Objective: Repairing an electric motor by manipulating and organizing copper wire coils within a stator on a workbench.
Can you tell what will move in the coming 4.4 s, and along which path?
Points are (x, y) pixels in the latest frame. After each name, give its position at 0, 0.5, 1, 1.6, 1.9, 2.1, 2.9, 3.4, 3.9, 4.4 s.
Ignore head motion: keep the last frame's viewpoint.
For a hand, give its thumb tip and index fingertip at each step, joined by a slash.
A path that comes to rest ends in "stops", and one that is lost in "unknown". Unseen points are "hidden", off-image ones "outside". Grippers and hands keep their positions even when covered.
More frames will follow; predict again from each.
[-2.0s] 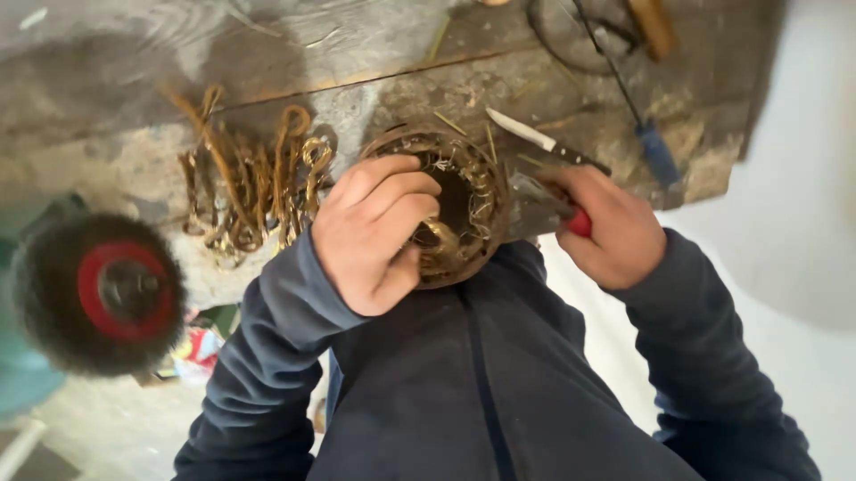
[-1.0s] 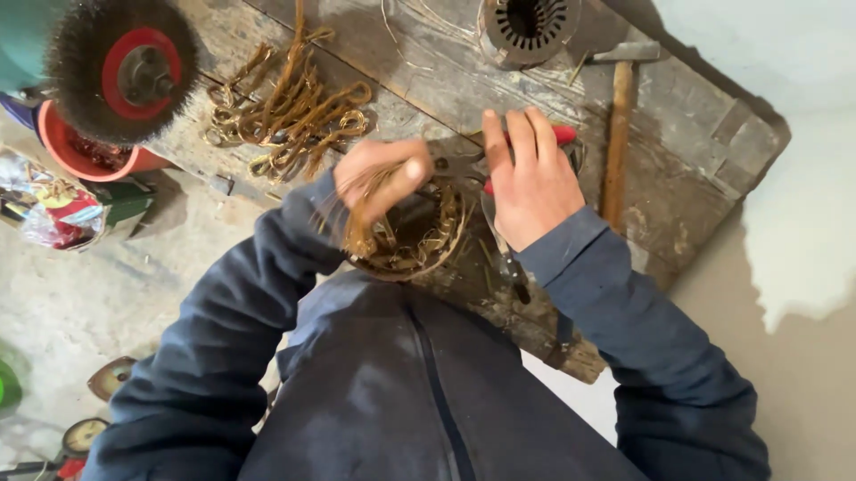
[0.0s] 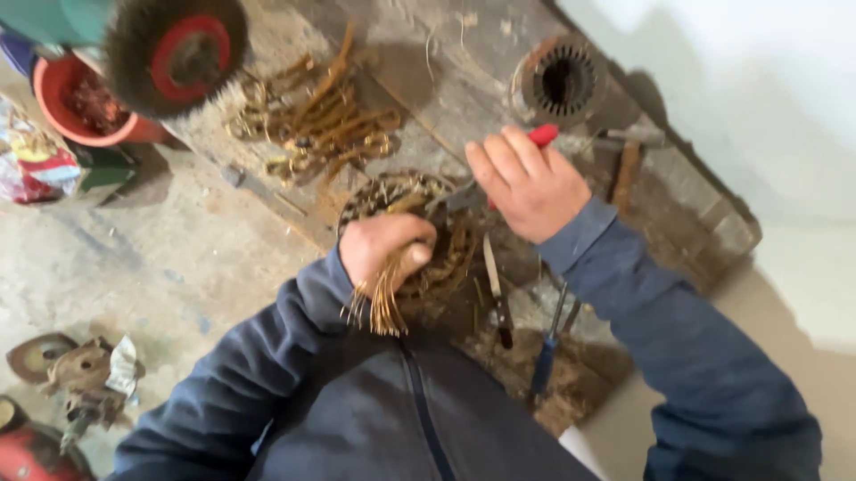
red-handled pliers: (492, 176) (484, 190) (487, 194) (504, 186) (490, 184) (496, 174) (493, 227) (530, 245) stops
bundle of copper wire: (388, 274) (371, 271) (369, 273) (369, 286) (368, 283) (368, 281) (309, 245) (366, 259) (358, 291) (437, 281)
left hand: (433, 256)/(429, 240) (401, 243)/(410, 232) (393, 254)/(412, 234) (396, 272)/(411, 245) (387, 276)/(405, 242) (380, 275)/(401, 242) (286, 223)/(342, 250) (349, 307)/(404, 269) (289, 344)/(377, 259) (414, 345)/(467, 243)
right hand: (495, 178)/(473, 142) (504, 173)/(490, 163) (503, 197)/(477, 177) (511, 164)/(492, 146) (501, 173)/(486, 159) (501, 168)/(491, 149) (501, 231)/(531, 201) (429, 286)/(416, 287) (373, 303)/(384, 294) (455, 287)/(435, 283)

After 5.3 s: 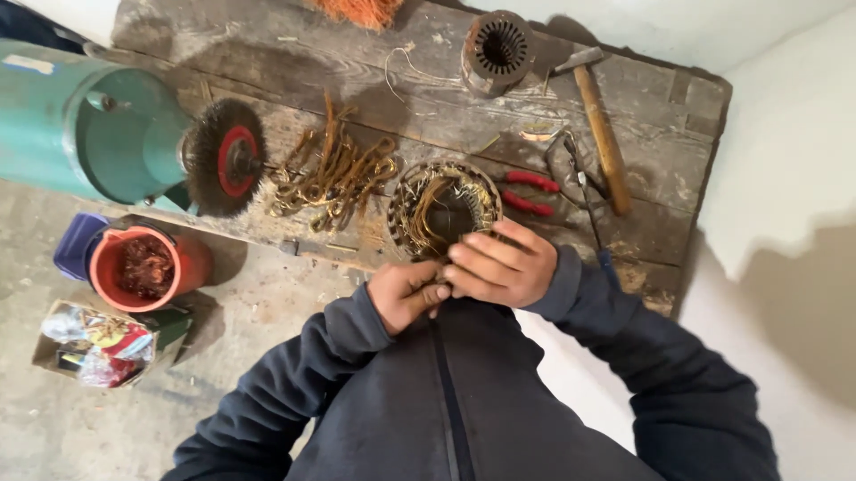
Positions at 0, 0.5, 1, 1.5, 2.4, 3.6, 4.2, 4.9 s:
red-handled pliers: (522, 190) (522, 190) (522, 190) (522, 190) (515, 187) (528, 223) (515, 217) (515, 217)
motor stator with copper windings: (444, 214) (444, 214) (444, 214) (444, 214) (444, 214) (449, 219) (446, 193) (411, 190)
bundle of copper wire: (439, 283) (448, 295) (441, 302) (441, 299) (316, 192) hidden hidden hidden
left hand: (447, 290)/(447, 291) (441, 311)/(419, 297) (429, 306)/(426, 301) (430, 312)/(424, 304) (320, 192)/(317, 170) (442, 265)/(440, 249) (412, 236)/(421, 201) (407, 235)/(420, 225)
right hand: (452, 283)/(446, 266) (456, 309)/(458, 290) (438, 321)/(455, 279) (430, 310)/(445, 266) (524, 210)/(529, 196) (523, 241)/(546, 213) (524, 241)/(533, 212) (413, 246)/(438, 217)

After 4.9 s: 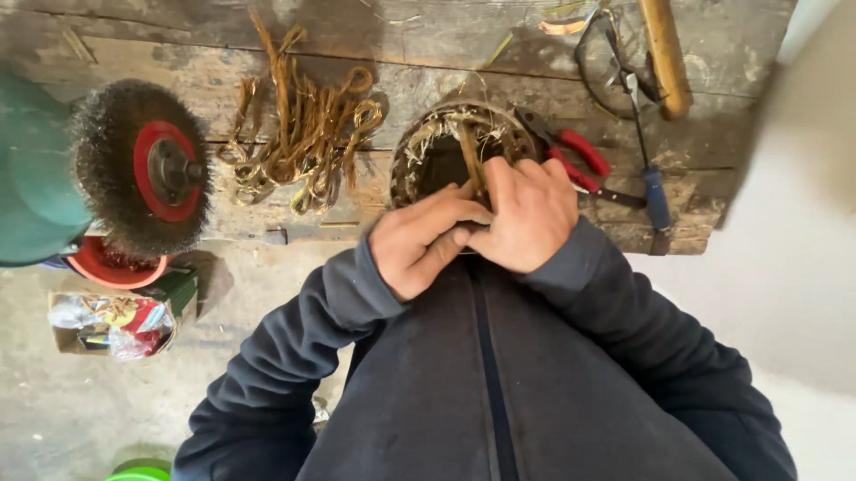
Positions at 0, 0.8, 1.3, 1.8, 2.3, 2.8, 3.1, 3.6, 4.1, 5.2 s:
motor stator with copper windings: (464, 171) (469, 190) (470, 181) (485, 182) (490, 184) (489, 184) (490, 185) (487, 188) (487, 190) (475, 185)
left hand: (464, 230)/(480, 215) (464, 274)/(444, 224) (480, 262)/(453, 216) (476, 250)/(466, 201) (465, 156)/(483, 142) (444, 176)/(468, 162) (481, 199)/(487, 170) (467, 201)/(497, 160) (449, 211)/(460, 196) (432, 240)/(444, 215)
right hand: (462, 223)/(492, 183) (495, 170)/(507, 170) (484, 163)/(505, 183) (502, 191)/(522, 163) (540, 203)/(527, 174) (536, 213)/(527, 201) (533, 194)/(513, 188) (516, 175)/(521, 180) (508, 155)/(536, 169) (508, 151)/(537, 172)

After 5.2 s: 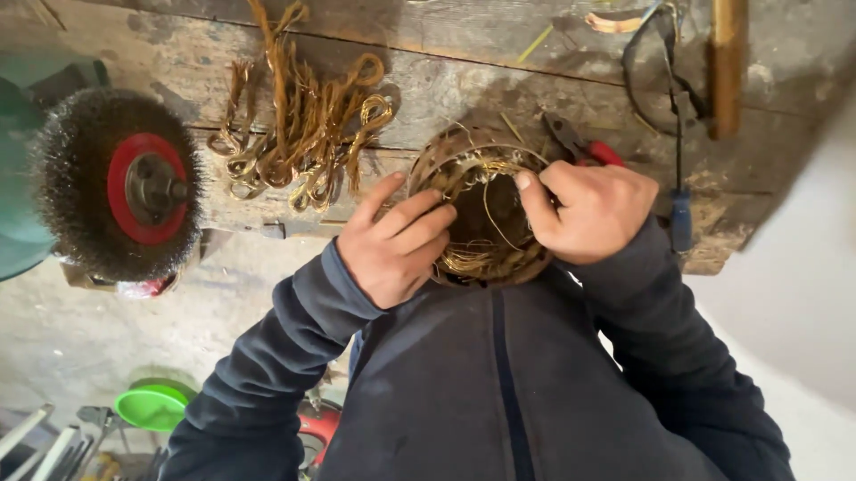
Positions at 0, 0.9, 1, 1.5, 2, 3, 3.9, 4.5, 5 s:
motor stator with copper windings: (481, 203) (470, 197) (471, 199) (476, 212) (472, 219) (489, 223) (487, 217) (483, 222) (489, 217)
thin copper wire strand: (492, 220) (492, 220) (492, 220) (492, 220) (445, 228) (459, 222) (458, 224) (455, 232) (482, 225)
left hand: (429, 259)/(444, 234) (437, 264)/(436, 242) (437, 265)/(437, 241) (437, 263)/(436, 246) (442, 260)/(446, 244) (462, 218)/(455, 139) (437, 237)/(429, 160) (439, 249)/(435, 203) (473, 267)/(468, 214)
right hand: (523, 171)/(554, 197) (474, 171)/(517, 188) (479, 171)/(521, 192) (495, 184)/(487, 166) (486, 204)/(485, 189) (490, 242)/(489, 238) (467, 178)/(471, 158) (476, 197)/(480, 187) (506, 185)/(516, 174)

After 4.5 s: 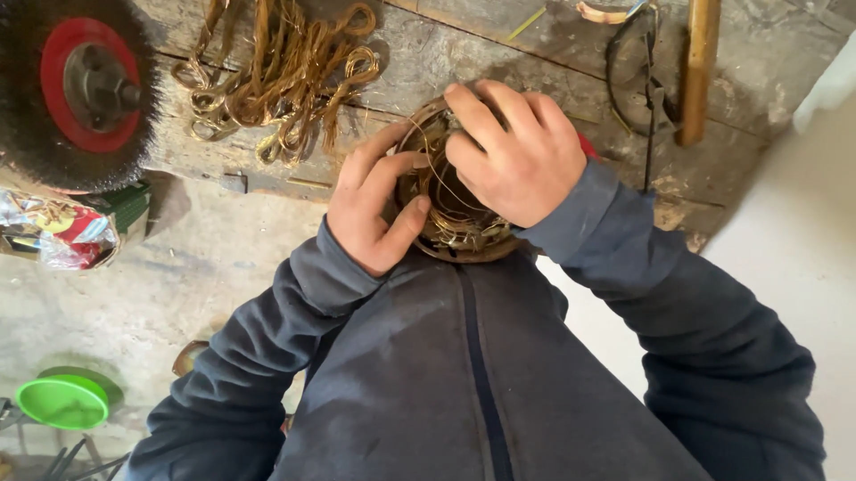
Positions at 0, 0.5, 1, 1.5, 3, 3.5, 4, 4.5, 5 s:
thin copper wire strand: (439, 180) (465, 179) (495, 232) (413, 298) (444, 227) (443, 223) (442, 219) (441, 216) (475, 165)
left hand: (419, 206)/(419, 156) (451, 224)/(452, 166) (475, 263)/(498, 226) (357, 308)/(379, 306) (449, 239)/(455, 185) (449, 224)/(456, 170) (457, 231)/(473, 187) (436, 228)/(425, 206) (487, 199)/(460, 194)
right hand: (462, 152)/(466, 141) (491, 144)/(502, 132) (525, 189)/(510, 174) (484, 212)/(492, 207) (490, 195)/(483, 179) (490, 158)/(492, 144) (513, 141)/(514, 125) (540, 177)/(532, 158) (505, 202)/(506, 183)

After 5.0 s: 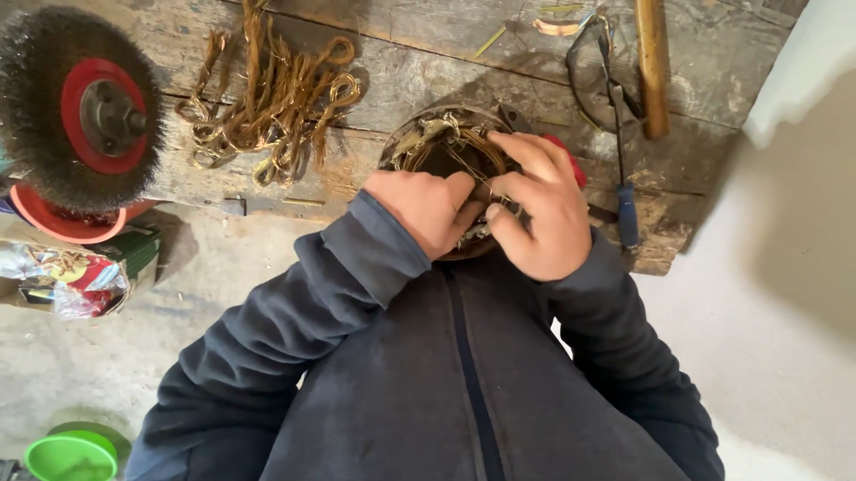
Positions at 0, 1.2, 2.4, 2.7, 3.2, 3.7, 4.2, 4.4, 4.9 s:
thin copper wire strand: (465, 174) (432, 182) (375, 296) (429, 295) (422, 291) (438, 264) hidden hidden hidden
left hand: (480, 205)/(453, 202) (436, 213)/(415, 224) (157, 326)/(292, 378) (408, 244)/(429, 227) (429, 293)/(433, 268) (421, 314)/(386, 298) (429, 286)/(440, 242) (437, 270)/(434, 213) (360, 234)/(378, 233)
right hand: (497, 205)/(495, 188) (496, 136)/(521, 151) (406, 321)/(400, 310) (440, 363)/(432, 346) (435, 324)/(394, 257) (448, 278)/(485, 290) (445, 225)/(426, 228) (451, 228)/(432, 218) (433, 269)/(440, 216)

